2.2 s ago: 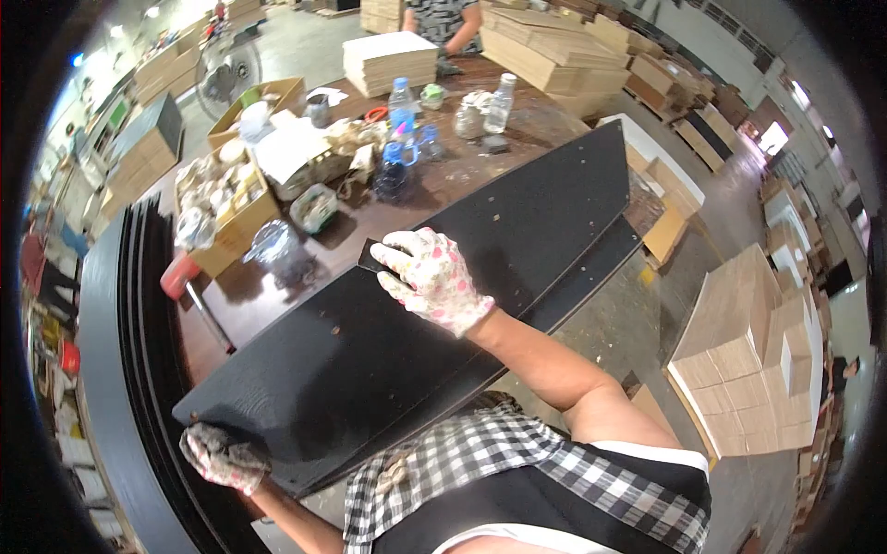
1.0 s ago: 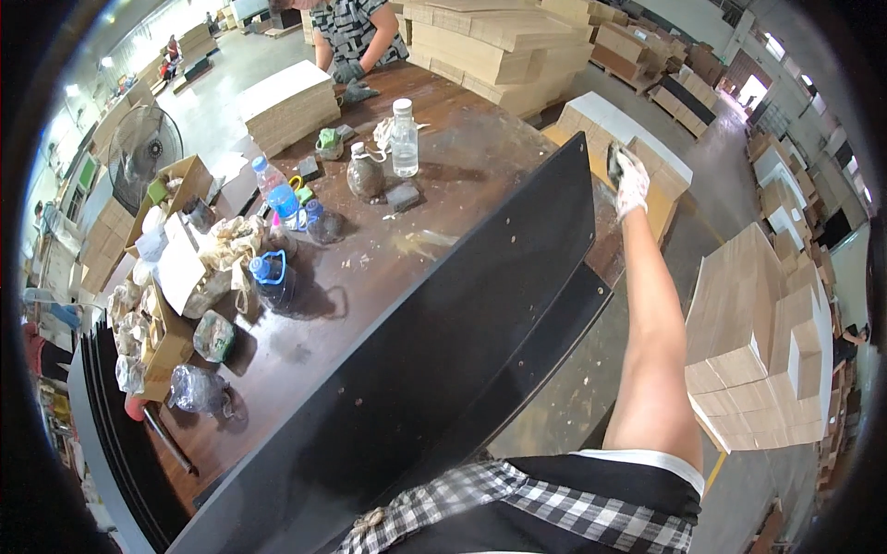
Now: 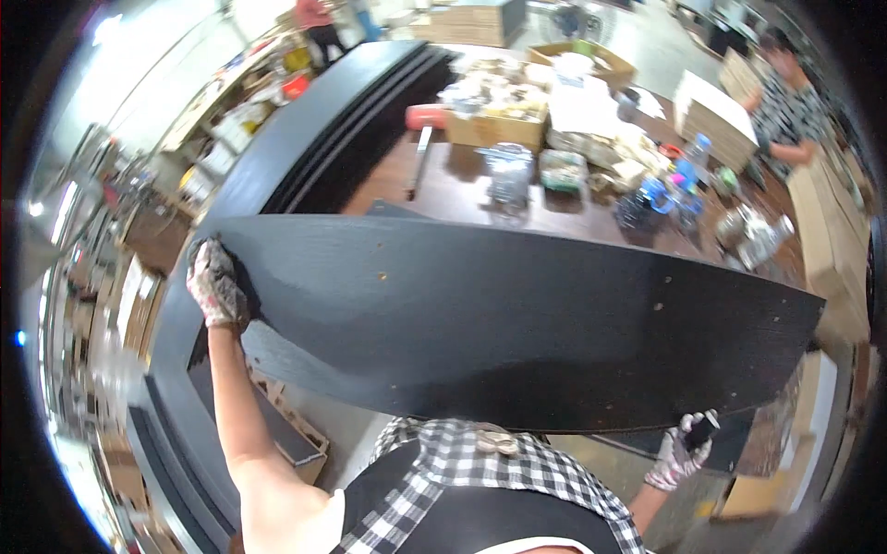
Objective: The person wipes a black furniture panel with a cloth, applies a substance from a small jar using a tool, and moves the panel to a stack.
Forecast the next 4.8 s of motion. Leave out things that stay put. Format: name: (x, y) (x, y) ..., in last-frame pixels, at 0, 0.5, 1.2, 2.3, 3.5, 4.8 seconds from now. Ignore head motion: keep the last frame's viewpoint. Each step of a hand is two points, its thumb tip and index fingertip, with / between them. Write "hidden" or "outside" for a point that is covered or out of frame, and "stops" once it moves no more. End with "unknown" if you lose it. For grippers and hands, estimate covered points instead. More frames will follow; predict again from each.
long black furniture panel: (506, 325) (315, 276) (245, 241) (362, 84) stops
crumpled gray cloth: (229, 277) (177, 372) (177, 373) (202, 302) (348, 222) (543, 295)
small black sanding block: (700, 432) (557, 264) (321, 165) (377, 195) (585, 343) (559, 416)
left hand: (215, 256)/(217, 242) (157, 353)/(156, 345) (160, 360)/(159, 355) (190, 276)/(187, 269) (351, 207)/(355, 197) (551, 288)/(562, 278)
right hand: (708, 436)/(711, 410) (537, 256)/(555, 233) (322, 158)/(322, 151) (386, 192)/(383, 188) (598, 350)/(597, 341) (563, 422)/(570, 417)

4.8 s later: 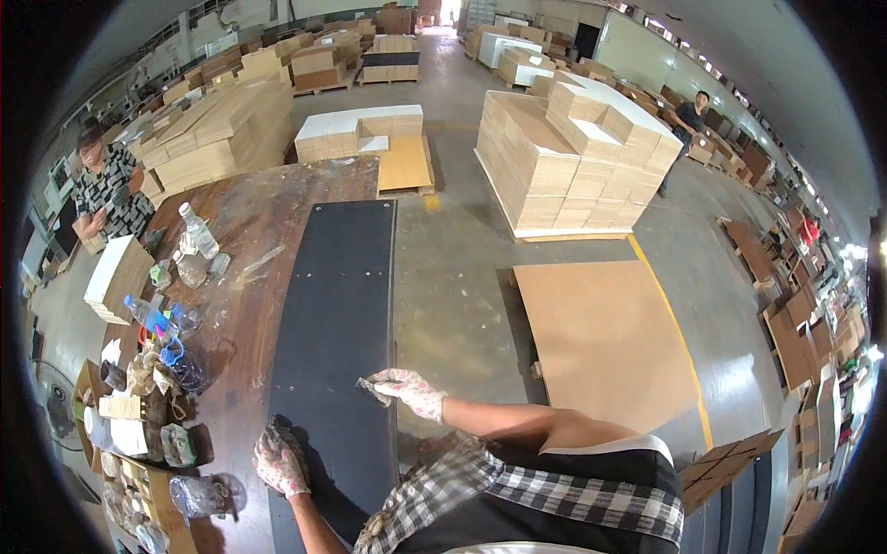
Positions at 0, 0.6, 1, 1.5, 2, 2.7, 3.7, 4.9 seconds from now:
crumpled gray cloth: (287, 446) (288, 461) (304, 315) (317, 251) (362, 251) (290, 299) (288, 308) (287, 308)
small black sanding block: (373, 391) (389, 370) (432, 259) (471, 247) (427, 209) (303, 221) (398, 198) (385, 226)
left hand: (278, 441)/(266, 433) (284, 459)/(266, 453) (304, 314)/(286, 303) (321, 243)/(311, 238) (368, 254)/(362, 237) (292, 299)/(275, 292) (286, 303)/(271, 298) (285, 300)/(270, 298)
right hand: (376, 385)/(370, 381) (395, 362)/(384, 363) (442, 252)/(438, 250) (480, 242)/(478, 242) (431, 205)/(429, 202) (306, 218)/(304, 215) (402, 198)/(399, 196) (383, 225)/(389, 226)

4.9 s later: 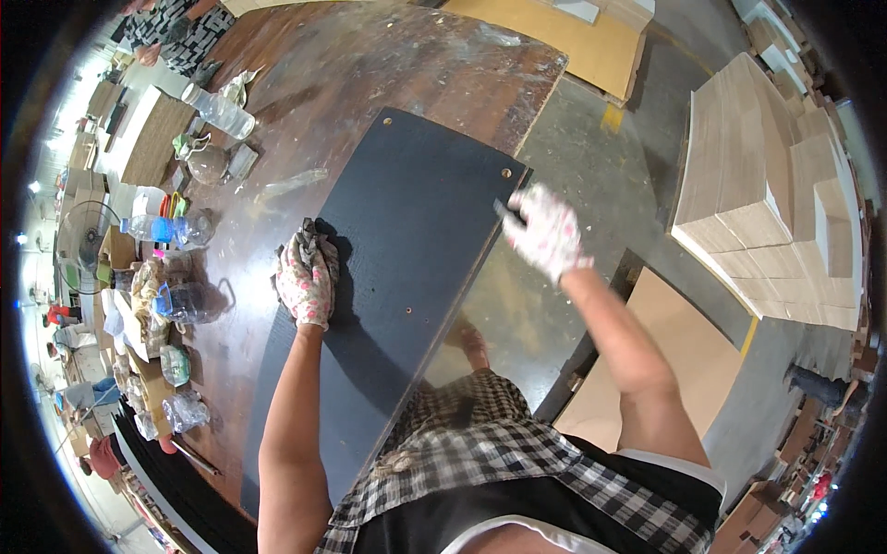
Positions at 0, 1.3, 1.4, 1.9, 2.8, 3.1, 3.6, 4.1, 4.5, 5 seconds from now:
crumpled gray cloth: (316, 260) (274, 414) (274, 423) (271, 476) (275, 459) (282, 442) (278, 438) (281, 441) (278, 446) (272, 468)
small black sanding block: (507, 213) (451, 314) (448, 317) (384, 409) (346, 478) (338, 492) (331, 505) (353, 460) (370, 436) (404, 391)
left hand: (315, 250)/(300, 235) (273, 411)/(257, 399) (271, 421)/(255, 410) (268, 475)/(255, 465) (278, 460)/(260, 448) (282, 444)/(265, 429) (281, 439)/(264, 428) (278, 438)/(263, 428) (274, 444)/(262, 435) (267, 467)/(260, 456)
right hand: (504, 215)/(516, 214) (437, 336)/(438, 323) (437, 335)/(440, 322) (386, 420)/(383, 410) (358, 473)/(346, 466) (350, 492)/(338, 486) (343, 505)/(330, 504) (362, 465)/(352, 458) (376, 439)/(368, 433) (406, 395)/(401, 386)

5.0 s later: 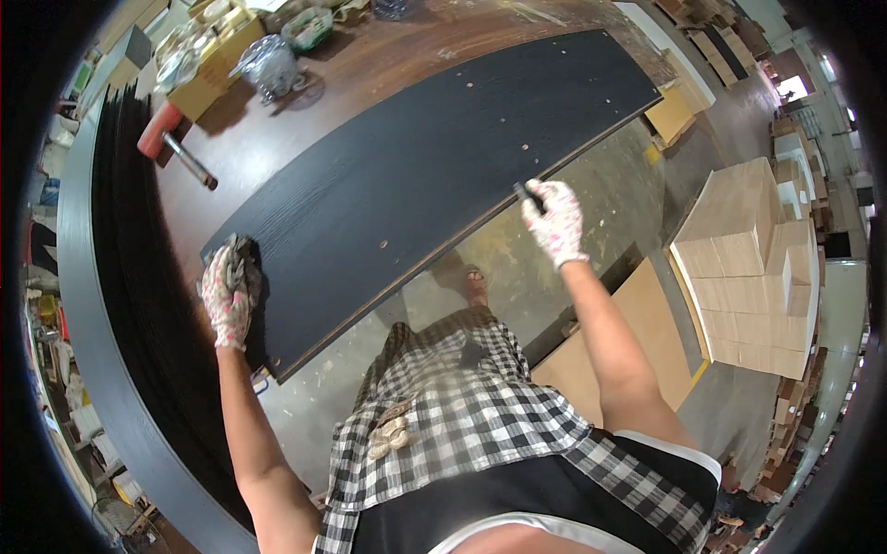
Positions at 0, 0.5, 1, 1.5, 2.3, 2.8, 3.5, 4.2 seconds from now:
crumpled gray cloth: (241, 274) (179, 358) (360, 385) (371, 390) (362, 374) (351, 358) (327, 287) (510, 158)
small black sanding block: (529, 197) (582, 141) (474, 220) (278, 310) (511, 184) (444, 232) (596, 129) (599, 269)
left hand: (236, 267)/(235, 247) (177, 346)/(169, 330) (358, 381)/(361, 368) (371, 381)/(365, 365) (358, 369)/(356, 356) (347, 355)/(336, 332) (326, 290)/(306, 262) (544, 179)/(561, 154)
right hand: (527, 204)/(530, 188) (589, 158)/(587, 143) (495, 232)/(474, 218) (296, 310)/(280, 306) (507, 195)/(491, 181) (446, 239)/(441, 223) (593, 136)/(596, 128) (595, 272)/(600, 258)

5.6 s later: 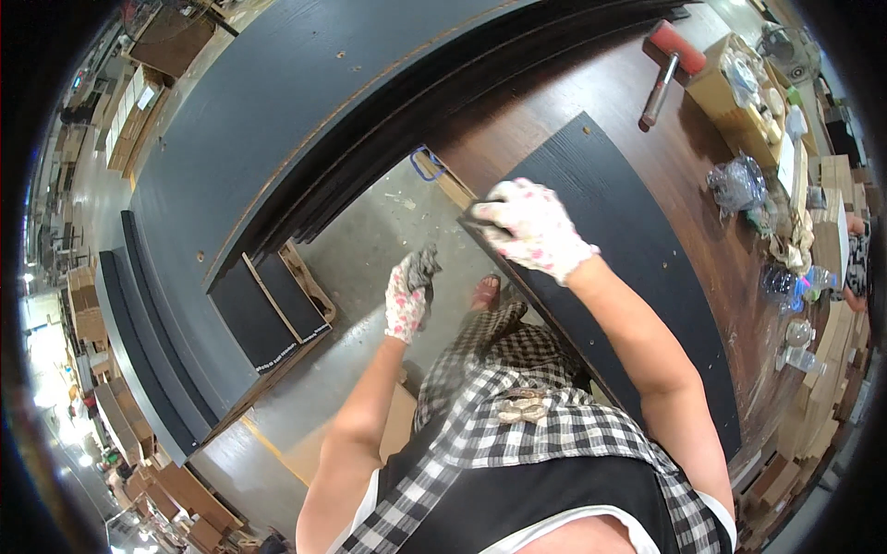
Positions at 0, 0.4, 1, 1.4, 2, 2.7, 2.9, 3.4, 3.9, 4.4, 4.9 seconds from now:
crumpled gray cloth: (423, 270) (410, 276) (530, 232) (533, 229) (532, 226) (536, 203) (542, 203) (620, 257) (672, 319) (693, 326) (695, 329)
small black sanding block: (480, 215) (479, 206) (583, 110) (675, 231) (638, 185) (654, 211) (703, 280) (697, 286) (716, 332) (736, 392) (742, 434)
left hand: (418, 281)/(411, 256) (415, 292)/(397, 263) (515, 271)/(536, 215) (540, 264)/(534, 213) (534, 252)/(527, 206) (527, 222)/(543, 184) (541, 222)/(545, 182) (601, 278)/(632, 239) (650, 340)/(691, 319) (686, 336)/(704, 315) (689, 337)/(704, 317)
right hand: (494, 232)/(485, 215) (493, 218)/(487, 205) (589, 124)/(588, 111) (673, 242)/(675, 224) (638, 198)/(638, 180) (656, 226)/(659, 212) (695, 282)/(701, 272) (696, 296)/(701, 290) (717, 338)/(720, 335) (734, 396)/(735, 394) (742, 434)/(744, 434)

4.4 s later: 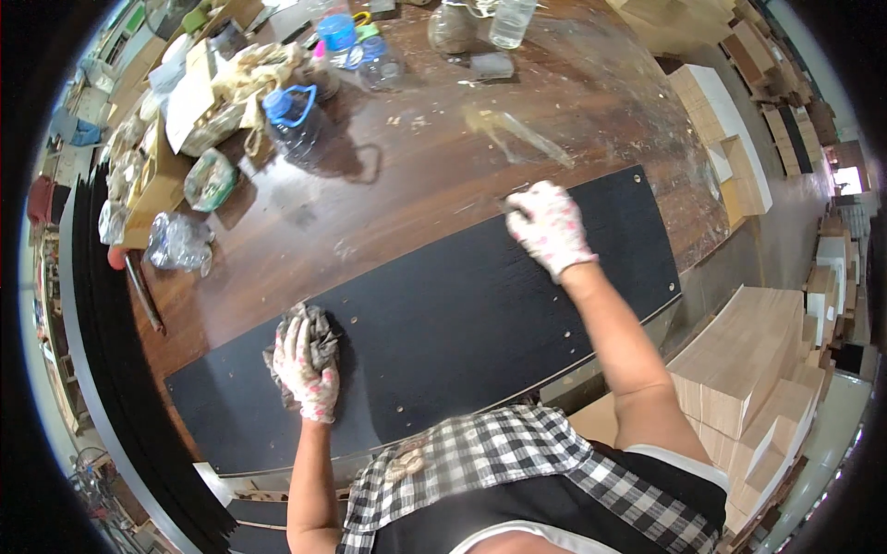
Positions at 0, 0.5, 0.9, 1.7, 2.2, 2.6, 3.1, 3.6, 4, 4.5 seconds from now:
crumpled gray cloth: (309, 343) (310, 345) (311, 343) (311, 344) (257, 391) (245, 404) (237, 407) (226, 410) (310, 354) (616, 184)
small black sanding block: (514, 205) (638, 165) (445, 238) (549, 196) (261, 318) (186, 354) (274, 311) (324, 316) (515, 222) (661, 293)
left hand: (325, 346)/(305, 319) (325, 347)/(305, 323) (324, 345)/(305, 320) (329, 345)/(310, 320) (277, 399)/(253, 374) (267, 417)/(237, 390) (255, 413)/(230, 388) (231, 405)/(213, 386) (331, 362)/(312, 326) (636, 206)/(646, 171)
right hand: (517, 214)/(518, 207) (636, 167)/(641, 160) (456, 247)/(459, 234) (549, 202)/(553, 189) (268, 327)/(264, 313) (189, 357)/(186, 349) (280, 318)/(274, 304) (328, 323)/(329, 308) (519, 232)/(525, 217) (661, 297)/(666, 283)

